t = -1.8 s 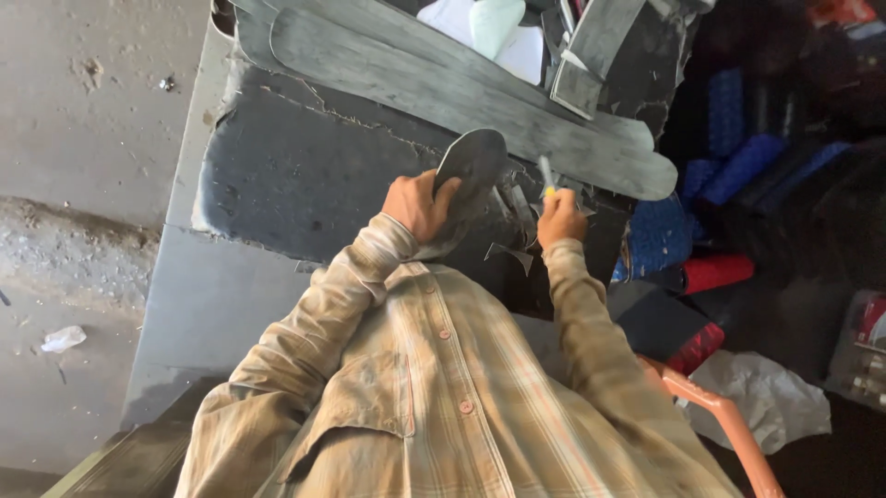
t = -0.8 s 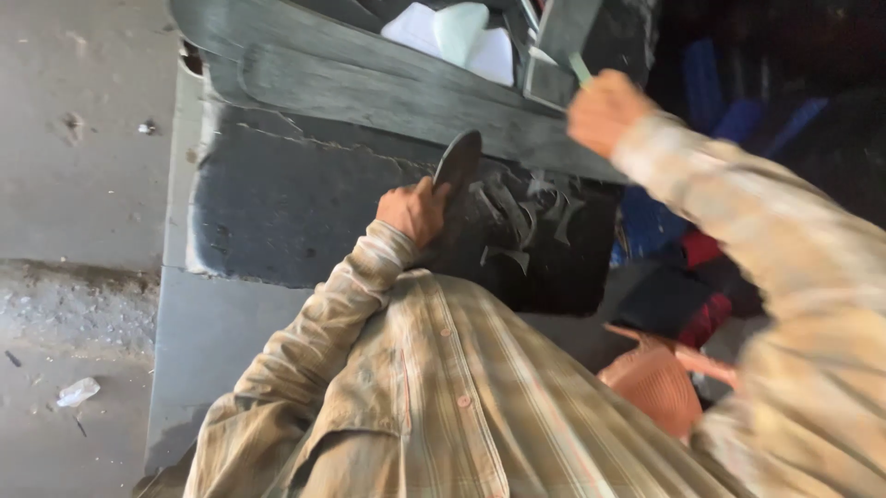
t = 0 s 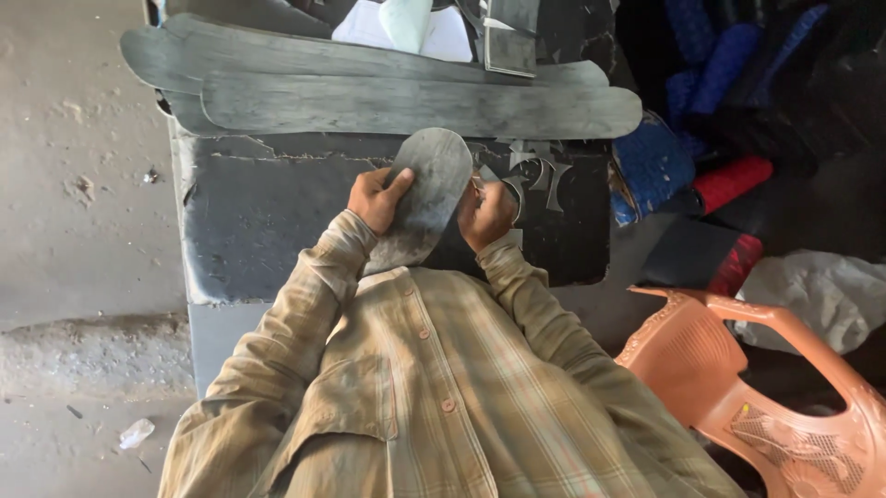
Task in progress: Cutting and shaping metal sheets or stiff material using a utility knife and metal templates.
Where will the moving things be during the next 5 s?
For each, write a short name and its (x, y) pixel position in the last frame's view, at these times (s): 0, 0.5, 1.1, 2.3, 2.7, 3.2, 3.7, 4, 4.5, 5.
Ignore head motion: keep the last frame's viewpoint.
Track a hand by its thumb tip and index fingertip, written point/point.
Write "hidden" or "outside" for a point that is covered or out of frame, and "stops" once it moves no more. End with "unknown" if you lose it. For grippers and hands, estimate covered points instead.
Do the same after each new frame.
long grey flexible strip: (424, 196) (425, 190) (425, 190) (431, 146) (440, 147) (428, 177) (421, 189) (315, 187) (141, 223) (189, 279)
yellow-handled utility knife: (478, 187) (471, 181) (509, 112) (386, 171) (399, 166) (573, 18) (497, 206) (448, 209) (453, 168) (379, 178)
left hand: (410, 171)/(408, 182) (411, 177)/(406, 189) (412, 181)/(405, 184) (415, 184)/(405, 188) (423, 186)/(411, 195) (420, 194)/(406, 204) (406, 179)/(392, 185) (272, 125)/(259, 151) (223, 178)/(208, 178) (236, 206)/(228, 189)
right hand: (468, 183)/(477, 182) (451, 176)/(471, 168) (500, 121)/(498, 126) (422, 188)/(403, 169) (433, 179)/(418, 160) (584, 63)/(592, 66) (506, 205)/(503, 198) (455, 221)/(447, 217) (453, 187)/(446, 179) (386, 183)/(382, 187)

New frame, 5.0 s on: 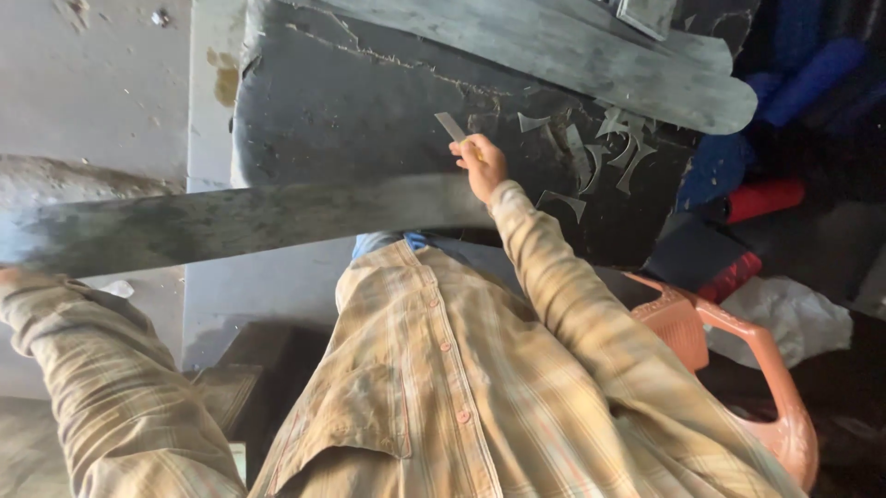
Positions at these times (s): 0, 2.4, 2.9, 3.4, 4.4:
long grey flexible strip: (249, 221) hidden (341, 229) (339, 223) (360, 198)

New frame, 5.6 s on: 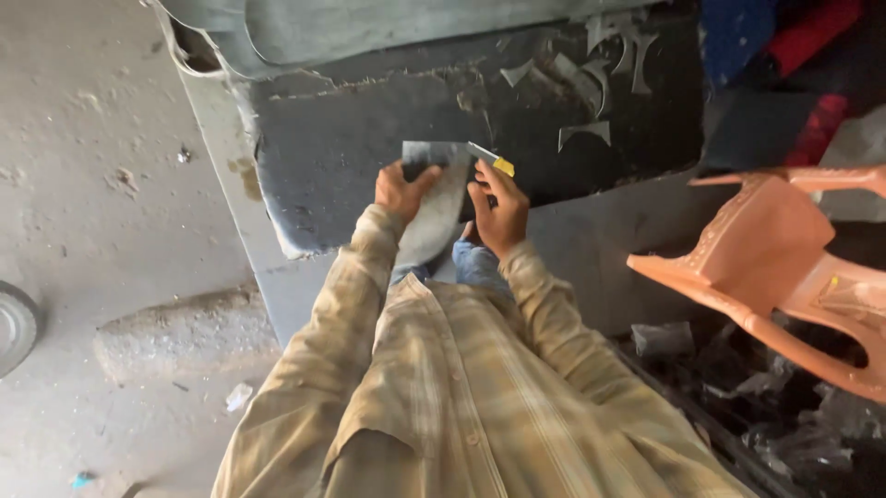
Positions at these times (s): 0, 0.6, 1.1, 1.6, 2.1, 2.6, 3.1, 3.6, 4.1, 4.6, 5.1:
long grey flexible strip: (435, 205) (460, 205) (477, 178) (490, 180) (490, 189) (505, 195) (498, 186) (531, 190) (524, 202) (544, 198) (536, 199)
left hand: (438, 170)/(433, 166) (465, 187)/(468, 180) (480, 162)/(475, 150) (492, 165)/(482, 155) (495, 168)/(472, 175) (506, 183)/(496, 170) (508, 185)/(500, 165) (520, 188)/(510, 174) (527, 182)/(514, 179) (535, 186)/(523, 173) (534, 180)/(516, 177)
right hand: (472, 185)/(476, 164) (479, 195)/(514, 141) (491, 174)/(527, 115) (505, 156)/(509, 133) (501, 165)/(494, 130) (508, 164)/(503, 151) (506, 168)/(485, 131) (527, 164)/(540, 149) (508, 181)/(489, 154) (514, 181)/(509, 172) (504, 186)/(491, 170)

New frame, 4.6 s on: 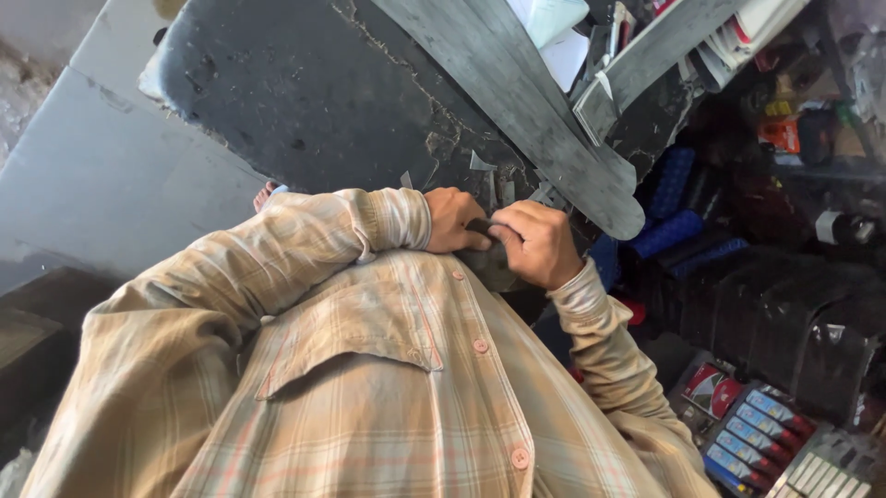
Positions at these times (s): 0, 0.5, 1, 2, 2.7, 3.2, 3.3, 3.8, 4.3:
long grey flexible strip: (490, 257) (491, 253) (493, 246) (490, 274) (498, 257) (497, 257) (501, 256) (499, 240) (494, 238)
left hand: (485, 246)/(477, 232) (490, 241)/(472, 230) (492, 233)/(481, 218) (487, 259)/(475, 239) (496, 227)/(491, 230) (490, 228)/(484, 227) (491, 224)/(485, 227) (492, 209)/(492, 212) (492, 204)/(487, 210)
right hand: (493, 227)/(496, 218) (494, 223)/(501, 204) (505, 216)/(523, 194) (495, 234)/(506, 229) (510, 219)/(522, 217) (510, 223)/(517, 207) (513, 224)/(523, 206) (527, 226)/(530, 219) (526, 227)/(533, 219)

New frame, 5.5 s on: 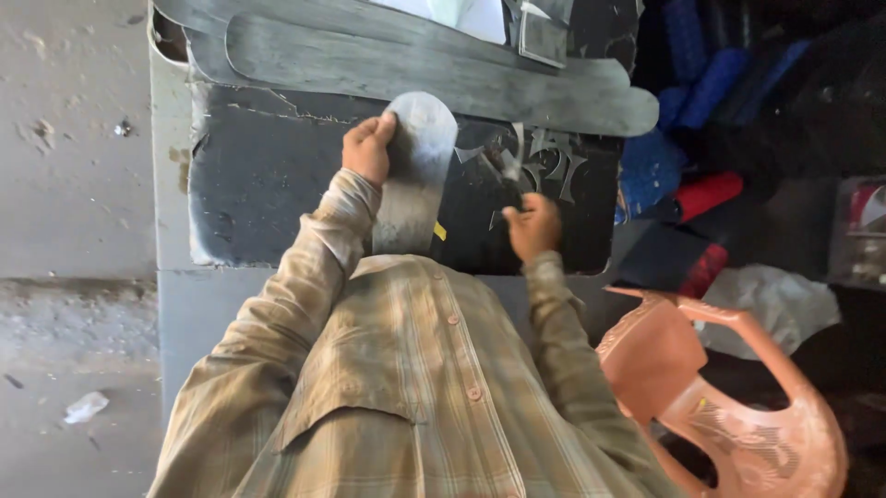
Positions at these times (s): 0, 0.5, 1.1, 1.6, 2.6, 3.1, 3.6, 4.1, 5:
long grey flexible strip: (414, 177) (408, 173) (432, 184) (434, 187) (456, 197) (474, 222) (471, 215) (469, 211) (491, 175)
yellow-handled utility knife: (440, 231) (430, 227) (484, 176) (489, 176) (504, 209) (582, 121) (524, 237) (522, 220) (494, 204)
left hand: (388, 115)/(398, 126) (406, 138)/(399, 154) (432, 153)/(422, 171) (437, 162)/(425, 179) (450, 183)/(437, 199) (466, 221)/(445, 227) (465, 207)/(451, 217) (463, 208)/(436, 221) (474, 201)/(469, 189)
right hand: (502, 209)/(519, 198) (426, 232)/(437, 229) (496, 181)/(495, 185) (498, 161)/(481, 165) (503, 201)/(500, 223) (570, 123)/(567, 144) (514, 218)/(499, 217) (522, 201)/(512, 217) (538, 215)/(524, 230)

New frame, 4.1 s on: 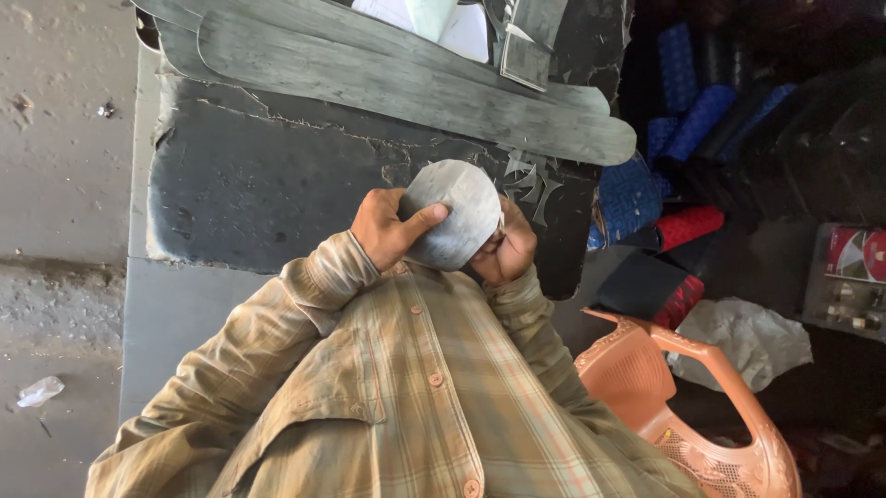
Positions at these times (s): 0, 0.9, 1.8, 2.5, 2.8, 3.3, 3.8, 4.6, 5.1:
long grey flexible strip: (450, 216) (473, 181) (503, 195) (468, 240) (444, 301) (445, 352) (453, 359) (451, 356) (455, 342)
yellow-handled utility knife: (500, 228) (475, 214) (494, 203) (544, 167) (483, 217) (464, 290) (485, 303) (493, 297) (508, 276)
left hand: (443, 213)/(418, 225) (454, 207)/(450, 195) (471, 233)/(465, 228) (452, 211)/(449, 211) (446, 265)/(426, 263) (445, 324)/(428, 294) (456, 328)/(448, 292) (463, 322)/(448, 289) (461, 311)/(438, 292)
right hand: (505, 208)/(494, 223) (516, 225)/(502, 239) (520, 212)/(507, 221) (562, 171)/(541, 154) (486, 199)/(482, 218) (457, 276)/(456, 275) (467, 285)/(473, 288) (479, 286)/(477, 282) (512, 269)/(500, 270)

